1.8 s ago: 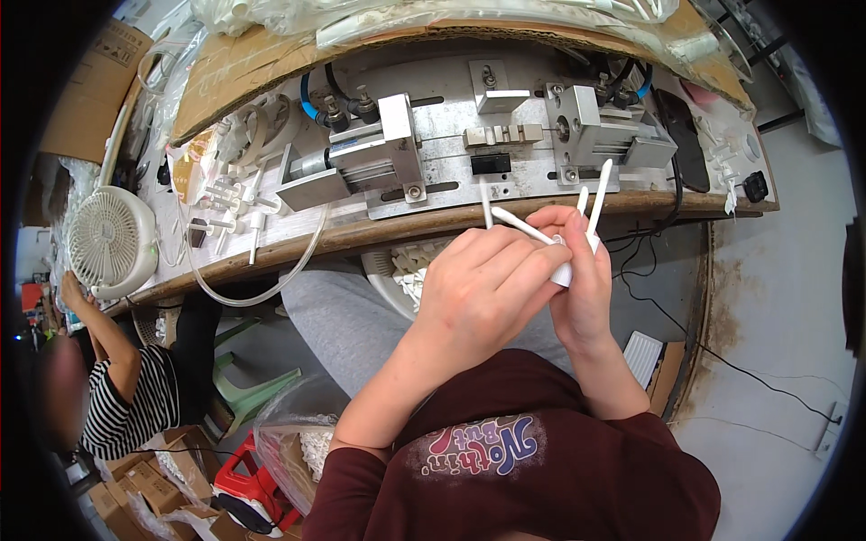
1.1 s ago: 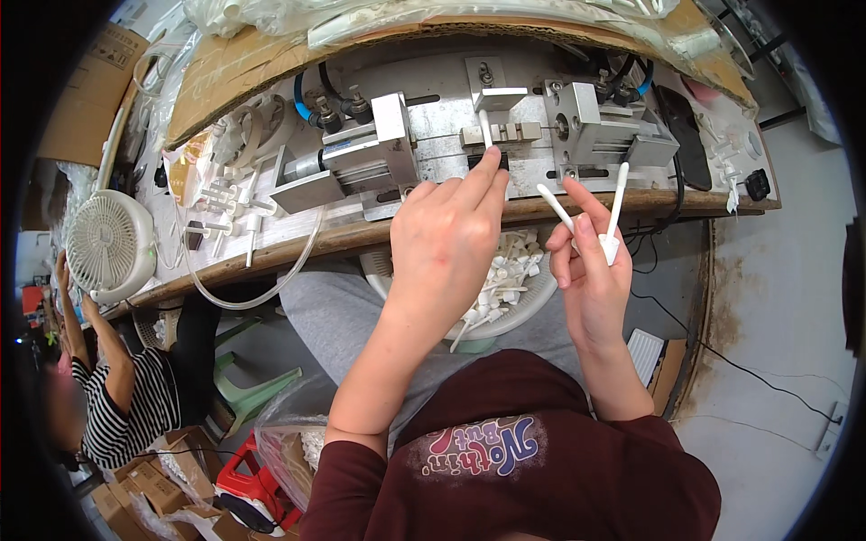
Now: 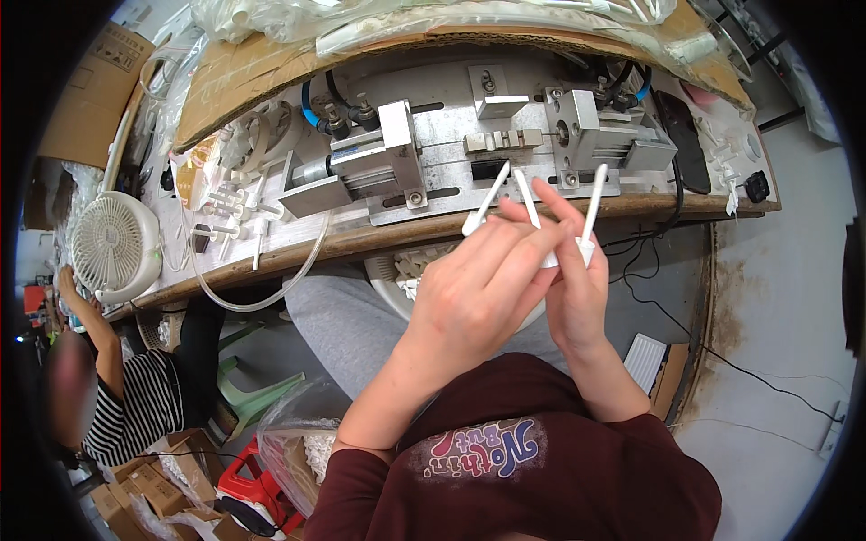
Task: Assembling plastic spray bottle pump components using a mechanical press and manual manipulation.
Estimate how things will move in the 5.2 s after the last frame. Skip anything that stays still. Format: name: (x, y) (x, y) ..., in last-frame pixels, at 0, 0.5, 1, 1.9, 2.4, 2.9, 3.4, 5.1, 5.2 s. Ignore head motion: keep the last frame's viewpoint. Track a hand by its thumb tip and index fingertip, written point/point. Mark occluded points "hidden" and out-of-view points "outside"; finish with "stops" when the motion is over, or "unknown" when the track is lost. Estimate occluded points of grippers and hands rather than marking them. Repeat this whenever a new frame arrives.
white long-stem plastic nozzle: (532, 214) (488, 135) (487, 134) hidden hidden hidden hidden hidden hidden
white long-stem plastic nozzle: (591, 216) (610, 217) (607, 227) (590, 241) (489, 157) (487, 135) (499, 182) hidden hidden
left hand: (542, 269)/(557, 231) (498, 202)/(501, 176) (497, 204)/(499, 179) (542, 286)/(571, 249) (500, 217)/(499, 185) (501, 202)/(497, 180) (507, 232)/(499, 200) (433, 291)/(428, 290) (434, 292)/(428, 292)
right hand: (568, 217)/(540, 182) (584, 225)/(548, 208) (578, 240)/(531, 226) (531, 264)/(509, 265) (524, 270)/(505, 246) (506, 298)/(496, 261) (505, 313)/(506, 293) (486, 336)/(482, 332) (500, 339)/(496, 334)

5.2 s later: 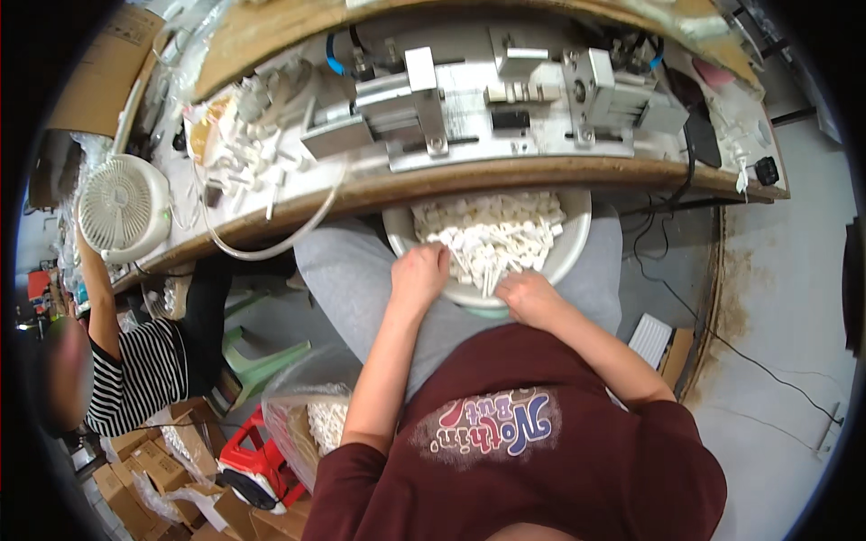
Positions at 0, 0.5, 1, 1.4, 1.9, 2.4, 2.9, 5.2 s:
bunch of white plastic nozzles: hidden hidden outside outside outside outside outside (612, 190)
left hand: (447, 253)/(441, 253) (461, 264)/(459, 258) (463, 266)/(461, 261) (466, 266)/(463, 262) (468, 266)/(465, 262) (468, 266)/(465, 262) (469, 261)/(467, 257) (530, 194)/(532, 160)
right hand: (511, 304)/(507, 299) (569, 164)/(564, 147) outside outside outside outside outside (585, 180)/(597, 150)

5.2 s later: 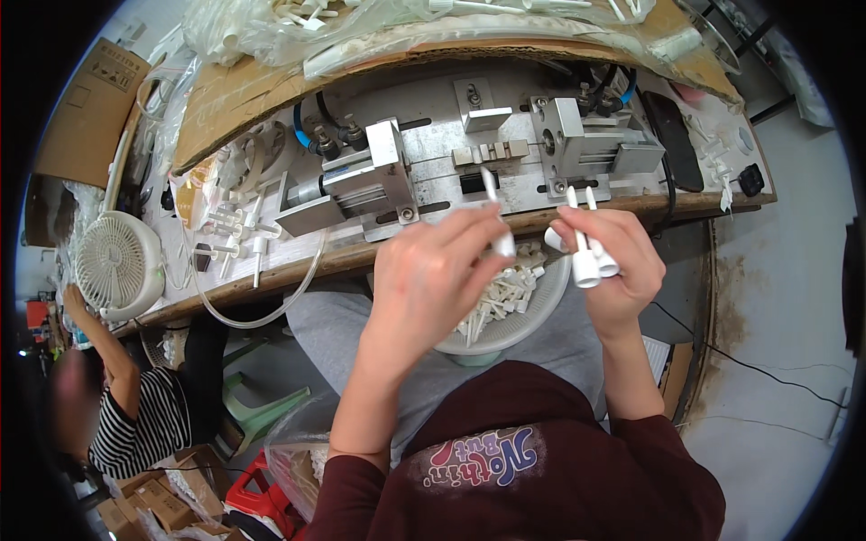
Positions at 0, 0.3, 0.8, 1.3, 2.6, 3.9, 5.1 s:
bunch of white plastic nozzles: (583, 246) (572, 242) (585, 242) (571, 251) (580, 244) (527, 187) (487, 175)
white long-stem plastic nozzle: (580, 243) (519, 225) (476, 154) (477, 174) hidden hidden hidden
white long-stem plastic nozzle: hidden hidden (578, 236) (562, 250) (478, 175) hidden hidden
white long-stem plastic nozzle: hidden hidden hidden hidden hidden (464, 2) (456, 43)
left hand: (501, 257)/(500, 222) (523, 281)/(518, 236) (490, 218)/(489, 190) (531, 281)/(543, 238) (538, 293)/(555, 246) (467, 171)/(464, 130) (473, 117)/(467, 56)
right hand: (555, 237)/(565, 208) (531, 222)/(546, 189) (599, 197)/(596, 201) (579, 194)/(574, 217) (578, 202)/(569, 206) (535, 237)/(533, 205) (503, 227)/(499, 212)

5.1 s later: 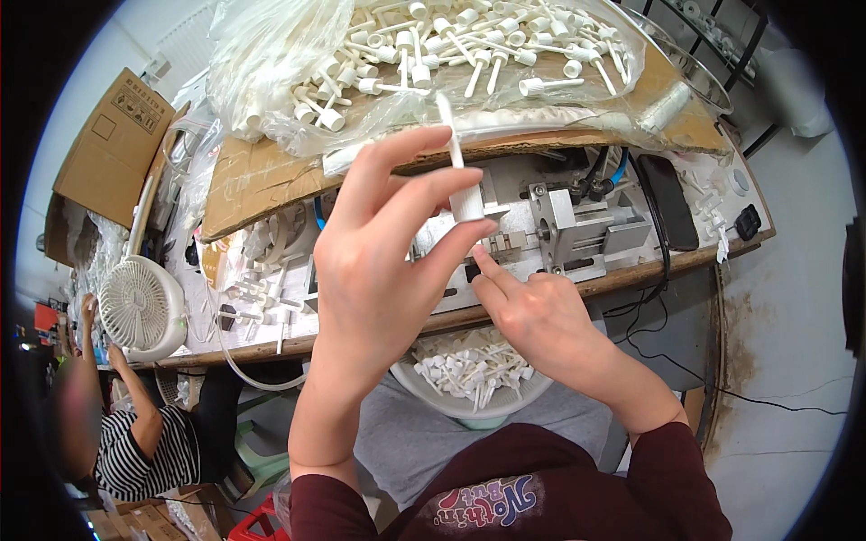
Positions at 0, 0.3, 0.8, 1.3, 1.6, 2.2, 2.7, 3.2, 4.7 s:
white long-stem plastic nozzle: (457, 162) (433, 249) (480, 307) (487, 294) (485, 281) (479, 241) (479, 239) (484, 299) hidden
bunch of white plastic nozzles: hidden hidden (417, 47) (450, 68) (452, 78) (513, 21) (539, 93) (547, 225) (555, 247)
white long-stem plastic nozzle: hidden hidden hidden hidden hidden hidden (524, 133) (530, 265) (478, 239)
white long-stem plastic nozzle: hidden hidden hidden hidden hidden hidden hidden (538, 227) (544, 271)
left hand: (474, 225)/(468, 173) (443, 301)/(442, 263) (485, 353)/(484, 324) (492, 344)/(490, 319) (496, 326)/(494, 300) (493, 305)/(490, 280) (492, 305)/(491, 279) (479, 334)/(459, 272) (489, 308)/(492, 276)
right hand: (506, 309)/(502, 296) (471, 263)/(478, 237) (419, 65)/(442, 15) (464, 100)/(444, 64) (469, 100)/(455, 77) (499, 16)/(506, 19) (559, 69)/(541, 84) (566, 194)/(544, 201) (568, 238)/(551, 237)

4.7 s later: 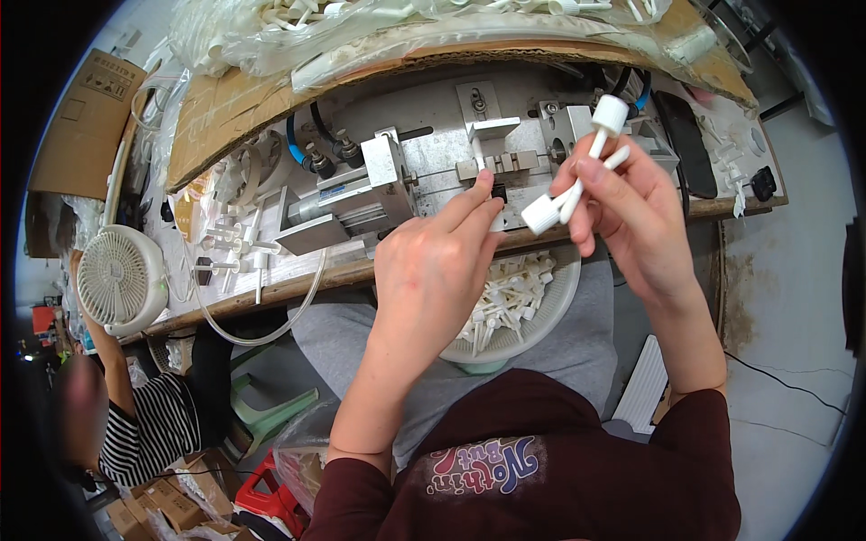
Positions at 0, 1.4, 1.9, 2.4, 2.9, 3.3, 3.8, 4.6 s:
bunch of white plastic nozzles: (578, 169) (524, 190) (481, 168) (491, 205) hidden hidden hidden hidden
white long-stem plastic nozzle: (564, 197) (485, 173) hidden hidden hidden hidden hidden hidden
left hand: (493, 241)/(496, 203) (495, 243)/(496, 212) (511, 344)/(513, 318) (486, 363)/(485, 337) (459, 355)/(457, 342) (459, 344)/(464, 326) (469, 353)/(476, 329) (485, 360)/(489, 332)
right hand: (594, 159)/(572, 158) (538, 238)/(535, 208) (503, 235)/(496, 210) (506, 249)/(501, 222) (518, 347)/(511, 321) (569, 259)/(568, 247) outside outside

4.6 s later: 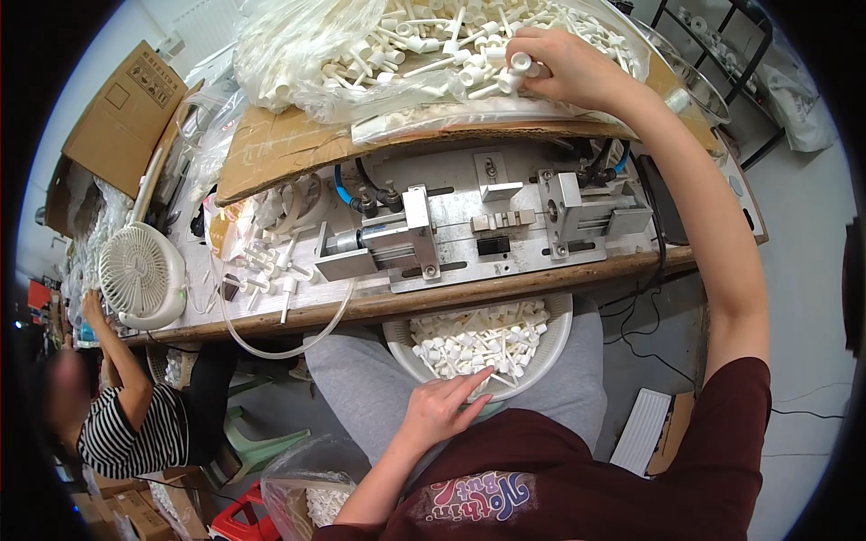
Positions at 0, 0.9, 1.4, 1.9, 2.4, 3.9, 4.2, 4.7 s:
bunch of white plastic nozzles: (517, 70) (549, 225) (597, 251) (619, 262) (613, 263) (613, 294) (617, 289) (607, 303)
white long-stem plastic nozzle: hidden (490, 248) (499, 283) (490, 218) (489, 221) hidden hidden hidden
white long-stem plastic nozzle: hidden hidden hidden hidden hidden (486, 366) (498, 330) (489, 215)
left hand: (484, 395)/(490, 368) (460, 300)/(451, 246) (501, 326)/(498, 290) (500, 267)/(498, 248) (497, 269)/(498, 252) (486, 375)/(483, 363) (495, 375)/(505, 335) (502, 276)/(506, 252)
right hand: (524, 80)/(516, 59) (563, 179)/(539, 176) (610, 226)/(594, 228) (637, 251)/(617, 229) (624, 262)/(630, 236) (604, 293)/(628, 276) (605, 291)/(629, 277) (593, 306)/(610, 293)

